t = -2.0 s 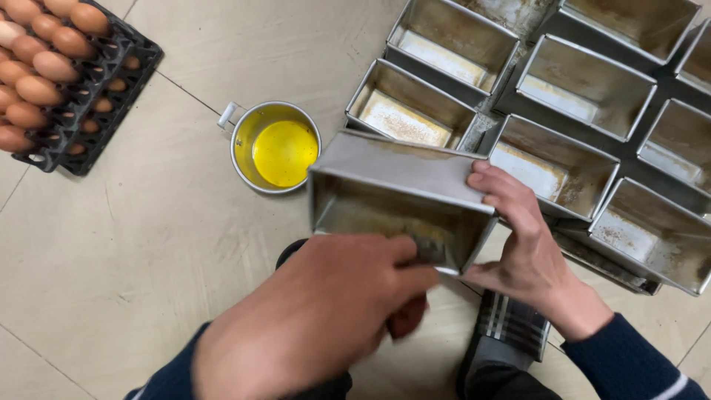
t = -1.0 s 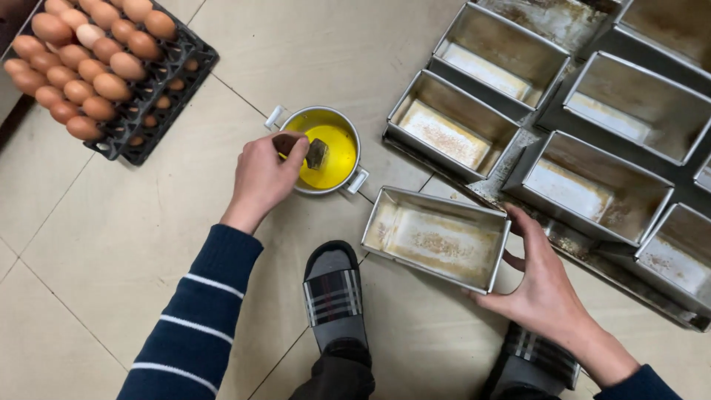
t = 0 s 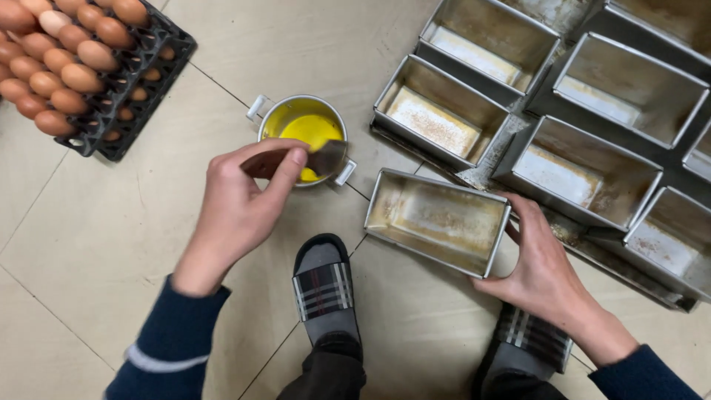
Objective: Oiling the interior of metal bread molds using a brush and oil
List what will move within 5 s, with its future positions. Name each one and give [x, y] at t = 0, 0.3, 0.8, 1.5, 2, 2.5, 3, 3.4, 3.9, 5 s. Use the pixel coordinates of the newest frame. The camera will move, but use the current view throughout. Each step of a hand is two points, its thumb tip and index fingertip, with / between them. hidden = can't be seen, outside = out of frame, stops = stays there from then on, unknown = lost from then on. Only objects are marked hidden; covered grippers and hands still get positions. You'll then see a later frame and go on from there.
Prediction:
metal bread mold: [437, 222] [431, 226] [441, 221] [419, 221] [429, 216] [418, 219] [435, 210] [428, 218] [430, 216] [414, 247]
wooden-handled pastry brush: [295, 161] [396, 247] [385, 258] [397, 246] [391, 266] [385, 231] [383, 241] [407, 226] [431, 292] [299, 138]
left hand: [303, 162]/[311, 152] [398, 267]/[410, 254] [384, 275]/[399, 262] [394, 253]/[391, 248] [381, 271]/[379, 270] [375, 254]/[376, 248] [381, 264]/[378, 258] [400, 269]/[408, 255] [419, 331]/[419, 325] [302, 132]/[304, 134]
right hand: [475, 281]/[502, 191] [473, 289]/[493, 204] [478, 283]/[507, 206] [463, 283]/[479, 208] [470, 286]/[479, 203] [463, 284]/[479, 207] [472, 276]/[497, 199] [467, 279]/[507, 205] [464, 278]/[506, 207] [454, 287]/[478, 215]

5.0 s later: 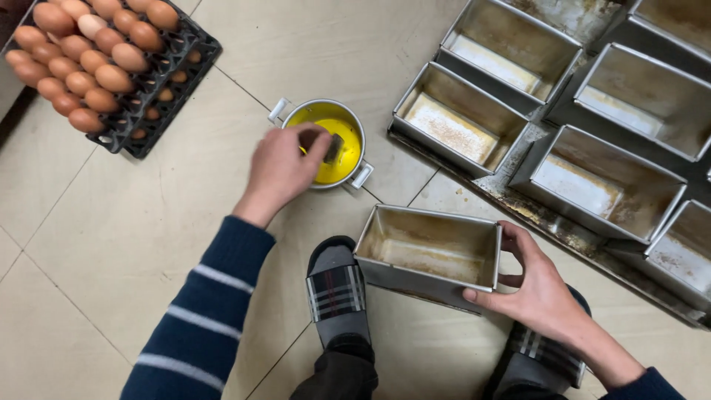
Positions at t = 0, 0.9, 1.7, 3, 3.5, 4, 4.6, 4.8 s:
metal bread mold: [429, 256] [428, 264] [429, 294] [437, 301] [451, 303] [450, 302] [452, 297] [450, 308]
wooden-handled pastry brush: [320, 143] [399, 237] [435, 242] [449, 217] [459, 285] [432, 256] [431, 235] [461, 279]
left hand: [323, 138]/[324, 140] [410, 240]/[422, 233] [465, 251]/[460, 256] [480, 232]/[474, 238] [470, 285]/[468, 288] [461, 260]/[457, 265] [457, 254]/[456, 259] [481, 281]/[479, 282]
right hand: [470, 297]/[496, 226] [474, 303]/[484, 228] [496, 319]/[479, 240] [507, 322]/[487, 243] [514, 326]/[492, 238] [517, 328]/[497, 238] [526, 326]/[506, 237] [523, 331]/[494, 242]

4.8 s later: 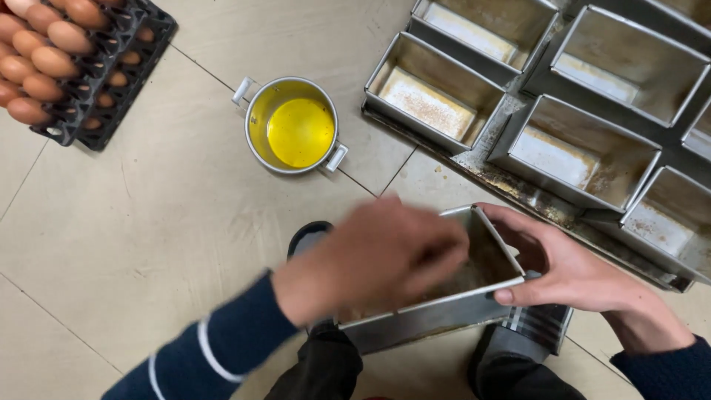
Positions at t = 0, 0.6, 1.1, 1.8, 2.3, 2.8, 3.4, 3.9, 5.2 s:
metal bread mold: [431, 282] [424, 279] [425, 243] [428, 233] [431, 238] [441, 250] [448, 258] [449, 253] [449, 262]
wooden-handled pastry brush: [435, 253] [450, 261] [259, 113] [225, 101] [336, 190] [393, 253] [403, 276] [392, 247] [376, 204]
left hand: [455, 254]/[454, 255] [463, 255]/[455, 257] [260, 107]/[266, 105] [228, 99]/[233, 88] [338, 197]/[353, 183] [405, 250]/[408, 252] [411, 269]/[405, 269] [400, 260]/[401, 260] [397, 220]/[401, 221]
right hand: [503, 300]/[474, 213] [495, 294]/[464, 217] [485, 268]/[489, 201] [483, 261]/[494, 194] [492, 273]/[496, 193] [510, 284]/[498, 196] [513, 292]/[497, 197] [504, 296]/[493, 195] [525, 285]/[508, 205]

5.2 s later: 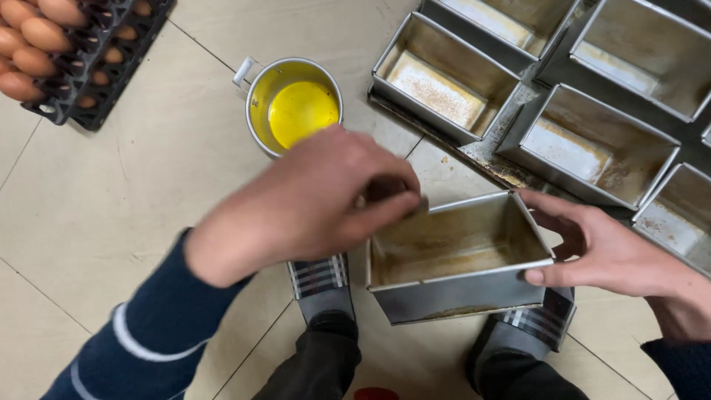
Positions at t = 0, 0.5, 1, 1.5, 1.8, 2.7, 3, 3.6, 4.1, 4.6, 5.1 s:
metal bread mold: [459, 256] [445, 266] [428, 271] [548, 30] outside outside stops
metal bread mold: [597, 148] [597, 148] [597, 148] [597, 148] [597, 148] [597, 148] [597, 148] [575, 131] [615, 158] [416, 219] [424, 203]
wooden-handled pastry brush: [391, 193] [441, 233] [443, 190] [225, 85] [244, 74] [278, 62] [293, 71] [288, 139] [264, 110] [283, 102] [227, 86]
left hand: [413, 210]/[416, 212] [458, 238]/[459, 245] [471, 205]/[468, 214] [193, 88]/[207, 78] [221, 81]/[231, 70] [268, 75]/[267, 58] [279, 97]/[286, 69] [276, 161]/[285, 135] [269, 107]/[268, 99] [288, 101]/[289, 103] [244, 104]/[244, 87]
right hand: [536, 281]/[520, 200] [519, 284]/[490, 203] [509, 286]/[481, 204] [576, 109]/outside outside outside outside [570, 196]/[666, 104] [617, 232]/[704, 118] [433, 275]/[498, 190] [437, 259]/[509, 180]

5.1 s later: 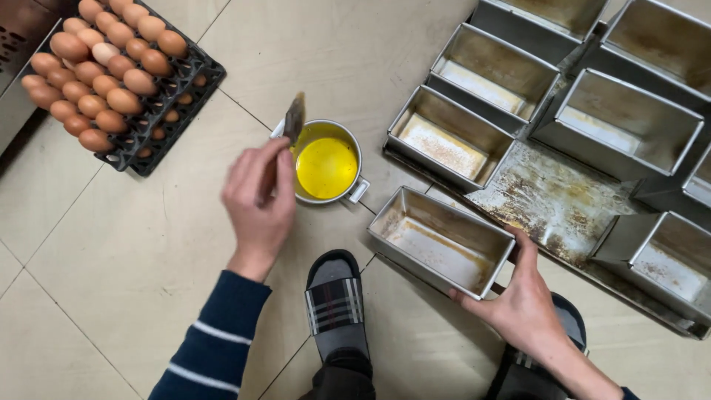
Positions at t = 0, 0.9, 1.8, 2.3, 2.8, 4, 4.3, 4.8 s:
wooden-handled pastry brush: [282, 144] [435, 252] [452, 256] [460, 268] [456, 264] [453, 273] [440, 260] [428, 235]
left hand: [294, 159]/[295, 145] [443, 246]/[446, 244] [467, 258]/[470, 255] [468, 268]/[466, 271] [466, 269]/[464, 270] [453, 275]/[458, 268] [437, 275]/[444, 262] [424, 250]/[435, 230]
right hand: [454, 299]/[518, 228] [451, 309]/[503, 241] [451, 311]/[508, 240] [454, 314]/[514, 240] [456, 318]/[512, 239] [456, 316]/[519, 242] [453, 315]/[525, 245] [453, 317]/[521, 248]

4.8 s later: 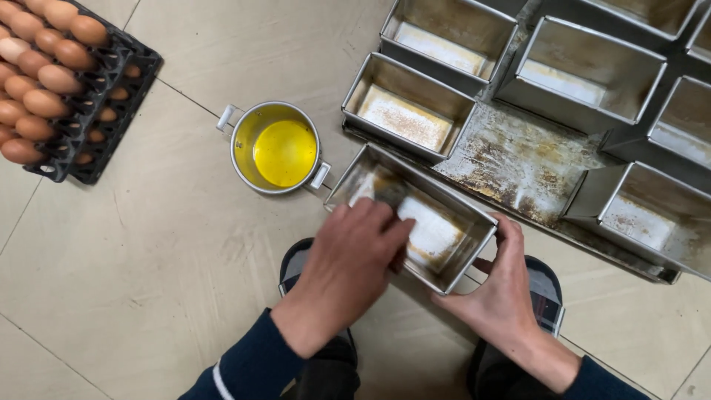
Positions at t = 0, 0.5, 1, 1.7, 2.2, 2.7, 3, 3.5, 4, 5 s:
wooden-handled pastry brush: [392, 217] [387, 218] [413, 243] [403, 222] [417, 233] [430, 250] [425, 243] [365, 202] [374, 204] [396, 228]
left hand: [390, 233]/[400, 210] [392, 242]/[405, 220] [412, 258]/[418, 242] [408, 247]/[417, 230] [431, 235]/[436, 224] [429, 244]/[434, 243] [428, 248]/[431, 245] [384, 229]/[384, 219] [390, 223]/[395, 206] [404, 237]/[410, 231]

